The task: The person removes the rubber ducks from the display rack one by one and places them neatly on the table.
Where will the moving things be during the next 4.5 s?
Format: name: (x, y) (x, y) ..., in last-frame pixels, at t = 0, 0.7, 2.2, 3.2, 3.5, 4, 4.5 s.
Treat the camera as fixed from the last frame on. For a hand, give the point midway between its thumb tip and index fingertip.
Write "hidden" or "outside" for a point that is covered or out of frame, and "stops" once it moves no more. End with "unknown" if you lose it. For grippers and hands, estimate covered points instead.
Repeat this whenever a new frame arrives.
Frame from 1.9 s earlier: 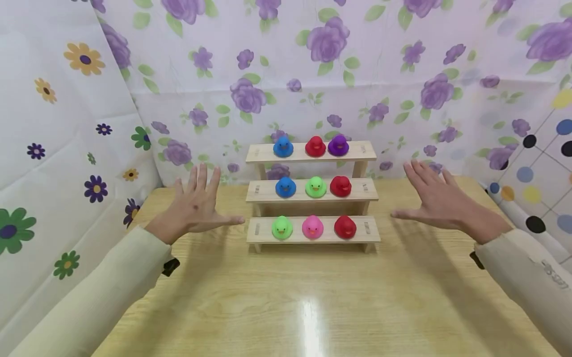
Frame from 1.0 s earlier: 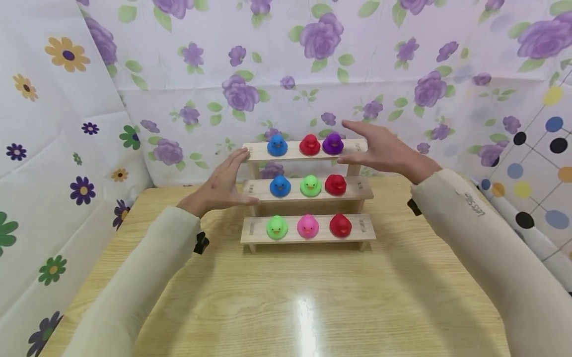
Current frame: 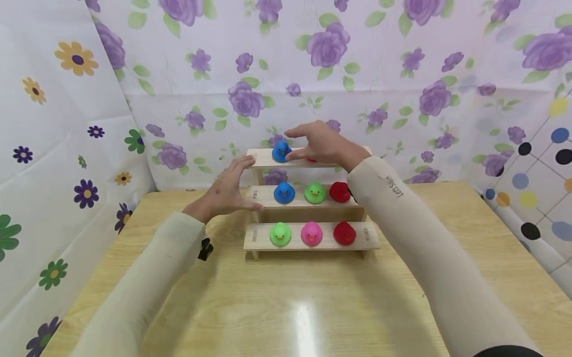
blue rubber duck: (282, 153) (281, 153) (334, 147) (376, 163) (384, 167) (388, 175) (392, 183)
right hand: (282, 148) (275, 152) (330, 144) (372, 160) (380, 164) (385, 171) (389, 180)

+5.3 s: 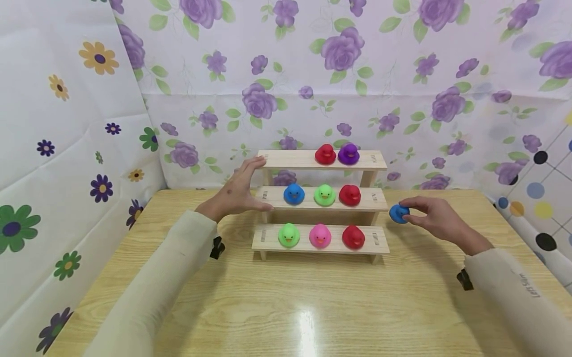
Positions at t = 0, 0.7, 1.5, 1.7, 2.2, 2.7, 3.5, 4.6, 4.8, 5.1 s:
blue rubber duck: (399, 213) (396, 224) stops
right hand: (396, 210) (393, 221) (396, 189) (396, 181) (389, 167) (376, 159) (348, 149) (325, 154) stops

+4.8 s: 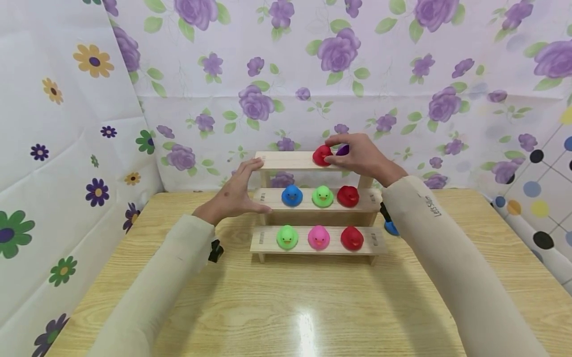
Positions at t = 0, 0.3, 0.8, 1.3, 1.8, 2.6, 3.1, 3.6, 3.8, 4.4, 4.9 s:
red rubber duck: (323, 156) (323, 156) (326, 147) (344, 134) (371, 138) (405, 170) (416, 189) (422, 206) (421, 214) (418, 224) (418, 225)
right hand: (321, 155) (320, 156) (326, 146) (345, 133) (372, 138) (405, 170) (416, 188) (420, 205) (420, 213) (418, 222) (417, 224)

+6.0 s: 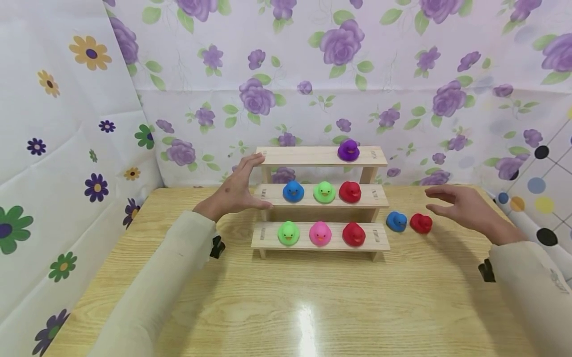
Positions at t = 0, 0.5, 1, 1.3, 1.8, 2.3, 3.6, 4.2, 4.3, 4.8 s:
purple rubber duck: (349, 151) (349, 151) (349, 151) (349, 151) (349, 151) (349, 151) (363, 150) (395, 152) (400, 153) (418, 161)
right hand: (419, 199) (406, 173) (393, 153) (381, 150) (361, 148) (353, 145) (361, 150) (393, 152) (398, 154) (417, 162)

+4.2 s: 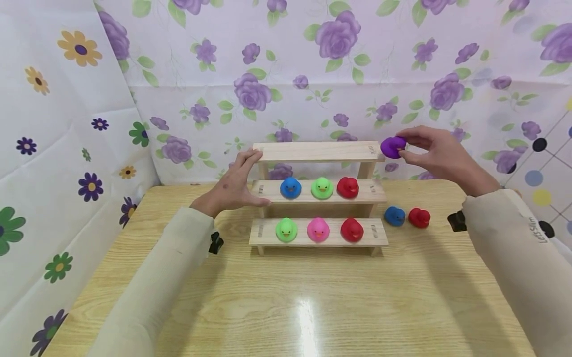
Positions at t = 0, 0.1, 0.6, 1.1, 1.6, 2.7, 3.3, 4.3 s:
purple rubber duck: (392, 147) (398, 148) (416, 156) (429, 165) (439, 182) (444, 216) stops
right hand: (391, 147) (396, 149) (415, 157) (426, 166) (436, 182) (442, 215) (442, 219) (422, 194)

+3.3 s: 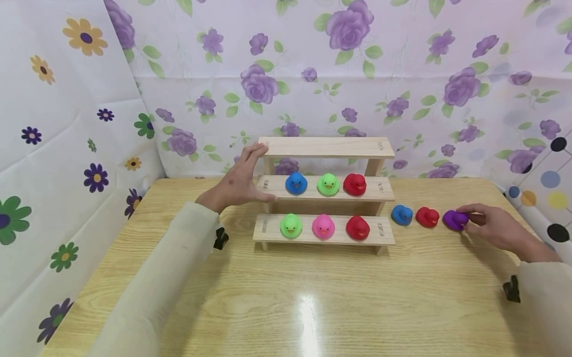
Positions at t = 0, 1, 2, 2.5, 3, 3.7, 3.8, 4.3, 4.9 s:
right hand: (451, 219) (431, 194) (394, 175) (373, 172) (353, 170) (326, 172) (322, 171) (309, 173) (296, 177)

